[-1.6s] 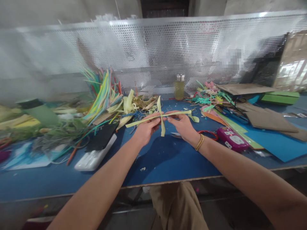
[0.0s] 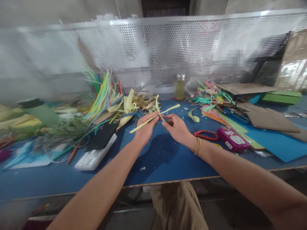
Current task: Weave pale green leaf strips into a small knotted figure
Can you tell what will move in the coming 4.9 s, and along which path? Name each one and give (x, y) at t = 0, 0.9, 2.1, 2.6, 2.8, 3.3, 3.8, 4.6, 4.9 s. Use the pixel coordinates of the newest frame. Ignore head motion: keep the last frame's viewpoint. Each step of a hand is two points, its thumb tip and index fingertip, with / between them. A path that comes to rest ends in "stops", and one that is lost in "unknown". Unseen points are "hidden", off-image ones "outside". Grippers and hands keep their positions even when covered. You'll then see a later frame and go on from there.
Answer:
left hand: (161, 117)/(160, 113) (163, 119)/(164, 120) (165, 122)/(165, 115) (164, 121)/(163, 114) (164, 121)/(164, 114) (161, 117)/(162, 115) (162, 119)/(162, 115) (162, 119)/(162, 119) (161, 120)/(162, 120)
right hand: (163, 123)/(164, 119) (166, 119)/(165, 122) (166, 118)/(164, 120) (166, 118)/(166, 121) (166, 118)/(166, 122) (163, 122)/(163, 123) (165, 123)/(167, 119) (165, 121)/(165, 125) (165, 122)/(165, 126)

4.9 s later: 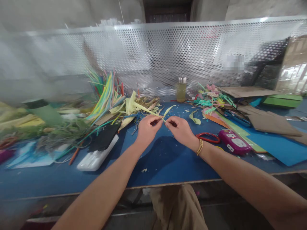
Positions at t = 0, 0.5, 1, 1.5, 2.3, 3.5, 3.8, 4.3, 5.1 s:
pale green woven leaf strips: (163, 118) (163, 117) (169, 113) (164, 116) (163, 120) (166, 122) (166, 118) (165, 120) (164, 120)
left hand: (163, 121)/(164, 122) (163, 120)/(163, 119) (161, 120)/(163, 123) (163, 121)/(162, 116) (162, 120)/(161, 120) (165, 122)/(164, 124) (163, 118)/(165, 120) (164, 120)/(161, 119) (166, 121)/(162, 121)
right hand: (166, 124)/(167, 128) (167, 122)/(166, 126) (169, 117)/(171, 121) (165, 120)/(168, 124) (166, 123)/(165, 126) (165, 124)/(167, 123) (166, 120)/(167, 120) (168, 121)/(168, 122) (168, 123)/(168, 124)

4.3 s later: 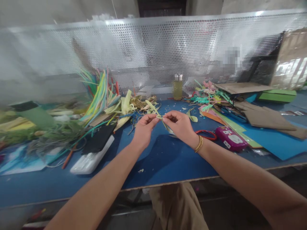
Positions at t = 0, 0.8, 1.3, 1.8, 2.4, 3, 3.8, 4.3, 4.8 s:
pale green woven leaf strips: (161, 118) (159, 119) (159, 119) (157, 122) (154, 127) (157, 125) (159, 124) (161, 120) (162, 119)
left hand: (159, 119)/(157, 118) (161, 119)/(158, 120) (160, 119)/(157, 120) (161, 120)/(158, 121) (162, 122)/(158, 123) (163, 125)/(161, 125) (161, 121)/(158, 123) (162, 120)/(160, 119) (164, 123)/(160, 120)
right hand: (164, 119)/(164, 121) (164, 122)/(164, 123) (163, 121)/(163, 121) (161, 124)/(160, 127) (158, 128)/(158, 130) (158, 132)/(160, 135) (162, 125)/(161, 130) (164, 118)/(165, 120) (164, 117)/(167, 121)

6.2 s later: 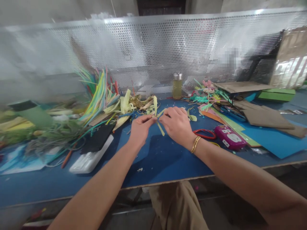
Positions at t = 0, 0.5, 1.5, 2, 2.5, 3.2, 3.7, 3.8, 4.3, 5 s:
left hand: (157, 118)/(157, 120) (159, 123)/(160, 123) (160, 122)/(159, 125) (158, 120)/(159, 123) (160, 125)/(159, 126) (159, 124)/(160, 120) (158, 121)/(157, 120) (158, 121)/(157, 120) (157, 120)/(156, 121) (157, 119)/(155, 116)

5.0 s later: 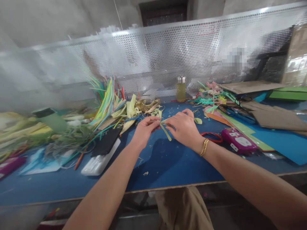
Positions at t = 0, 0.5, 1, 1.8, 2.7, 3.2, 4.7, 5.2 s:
left hand: (162, 122)/(160, 120) (165, 126)/(162, 126) (166, 129)/(163, 128) (165, 129)/(161, 125) (166, 126)/(164, 119) (167, 127)/(165, 117) (164, 132)/(166, 124) (167, 131)/(166, 127)

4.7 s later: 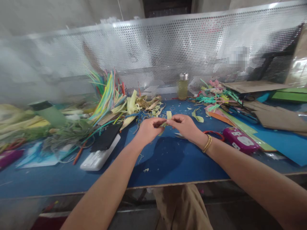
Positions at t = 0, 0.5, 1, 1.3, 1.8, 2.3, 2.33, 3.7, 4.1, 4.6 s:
pale green woven leaf strips: (167, 120) (168, 123) (167, 125) (167, 126) (167, 125) (166, 124) (166, 124) (166, 127) (166, 124) (165, 123)
left hand: (165, 129)/(168, 121) (169, 128)/(168, 124) (168, 128)/(165, 126) (168, 127)/(167, 124) (168, 128)/(165, 126) (166, 126)/(163, 125) (166, 127)/(164, 125) (169, 126)/(166, 128) (167, 123)/(165, 126) (167, 121)/(164, 124)
right hand: (167, 121)/(173, 127) (168, 123)/(168, 122) (166, 125)/(165, 123) (165, 124)/(166, 124) (165, 122)/(168, 123) (167, 124)/(167, 123) (167, 124)/(166, 123) (169, 128)/(169, 127) (167, 120)/(169, 121) (167, 124)/(169, 125)

